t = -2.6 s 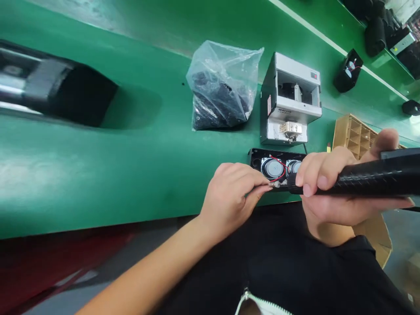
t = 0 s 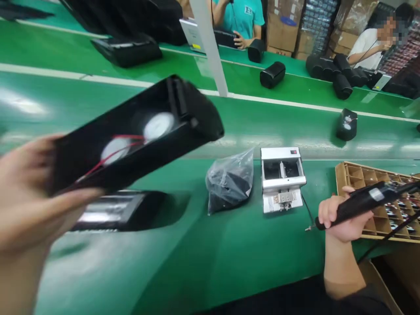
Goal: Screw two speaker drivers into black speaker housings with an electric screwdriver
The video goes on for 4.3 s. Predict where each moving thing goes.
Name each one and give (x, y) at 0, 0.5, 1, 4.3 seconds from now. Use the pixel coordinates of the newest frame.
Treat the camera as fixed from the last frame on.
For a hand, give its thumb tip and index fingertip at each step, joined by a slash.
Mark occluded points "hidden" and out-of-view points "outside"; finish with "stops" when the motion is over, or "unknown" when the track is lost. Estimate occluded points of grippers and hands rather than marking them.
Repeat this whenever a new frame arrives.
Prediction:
black electric screwdriver: (361, 203) (341, 200) (332, 204) (332, 179)
black speaker housing with two drivers: (135, 140) (261, 105) (306, 111) (306, 111)
left hand: (144, 153)/(123, 115) (252, 101)/(250, 98) (175, 166)/(196, 142) (281, 269)/(281, 248)
right hand: (388, 221)/(347, 192) (348, 218)/(320, 198) (372, 210)/(332, 186) (382, 192)/(380, 185)

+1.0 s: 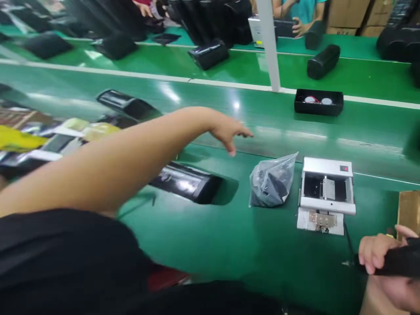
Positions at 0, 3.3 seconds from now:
black electric screwdriver: (397, 261) (402, 219)
left hand: (233, 154)/(250, 133) outside/(312, 273)
right hand: outside/(399, 229) outside

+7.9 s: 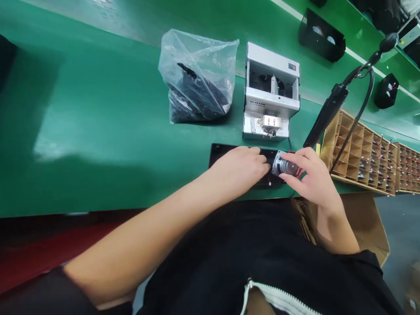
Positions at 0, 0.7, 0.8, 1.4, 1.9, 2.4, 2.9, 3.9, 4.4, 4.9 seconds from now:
black electric screwdriver: (326, 116) (326, 116) (326, 116) (326, 116) (326, 116) (326, 116) (326, 116) (342, 139) (335, 135) (309, 76)
round speaker driver with red wire: (286, 165) (277, 166) (272, 167) (268, 165) (267, 165) (267, 167) (267, 166) (248, 157) stops
left hand: (256, 169)/(257, 175) (239, 169)/(247, 171) (239, 169)/(248, 170) (239, 170)/(249, 169) (239, 170)/(250, 168) (238, 170)/(249, 166) (239, 170)/(250, 166) (241, 165)/(245, 156) (238, 167)/(245, 160) (242, 168)/(250, 160)
right hand: (283, 173)/(279, 157) (280, 180)/(274, 176) (278, 177)/(268, 173) (273, 174)/(263, 168) (272, 175)/(262, 167) (271, 177)/(262, 167) (271, 173)/(261, 166) (374, 135)/(352, 119) (371, 140)/(336, 116) (381, 30)/(336, 40)

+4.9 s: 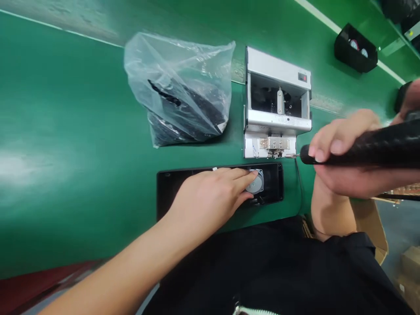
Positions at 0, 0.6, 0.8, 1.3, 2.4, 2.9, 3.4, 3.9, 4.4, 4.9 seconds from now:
black electric screwdriver: (374, 147) hidden hidden hidden (324, 171) (322, 172) (323, 168) (359, 156) (347, 124) (354, 177)

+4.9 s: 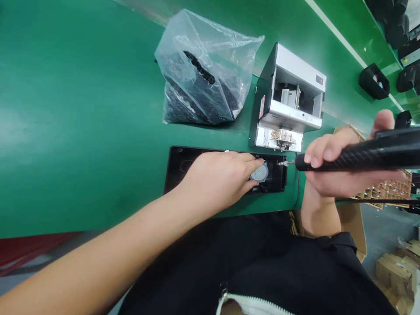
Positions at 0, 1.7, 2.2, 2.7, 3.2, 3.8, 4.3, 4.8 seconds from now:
black electric screwdriver: (371, 155) (419, 203) (353, 201) (340, 192) (330, 220) (349, 170) (365, 129) (366, 125)
left hand: (250, 178)/(259, 166) (264, 203)/(269, 193) (249, 178)/(257, 169) (249, 177)/(254, 171) (253, 176)/(257, 173) (252, 180)/(256, 173) (226, 190)/(240, 151) (229, 189)/(242, 152)
right hand: (401, 179)/(368, 127) outside/(413, 177) (364, 242)/(350, 169) (357, 226)/(332, 162) (311, 246)/(307, 195) unknown

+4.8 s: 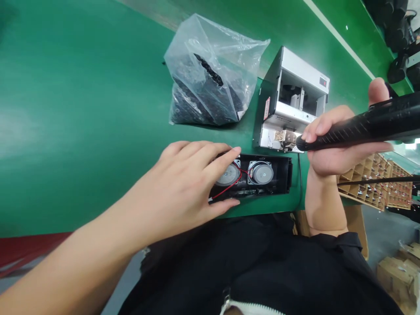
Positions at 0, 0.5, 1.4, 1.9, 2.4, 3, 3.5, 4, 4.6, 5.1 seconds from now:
black electric screwdriver: (371, 125) (364, 165) (318, 152) (309, 149) (336, 143) (366, 136) (361, 132) (364, 165) (319, 218) (312, 208)
left hand: (233, 189)/(246, 152) (232, 194)/(247, 157) (238, 197)/(249, 155) (241, 196)/(252, 156) (240, 195)/(250, 154) (238, 193)/(253, 159) (241, 194)/(253, 157) (239, 193)/(253, 158) (243, 196)/(254, 156) (246, 196)/(257, 155)
right hand: (391, 146)/(373, 80) outside/(379, 127) (348, 198)/(296, 117) (313, 177)/(276, 122) unknown

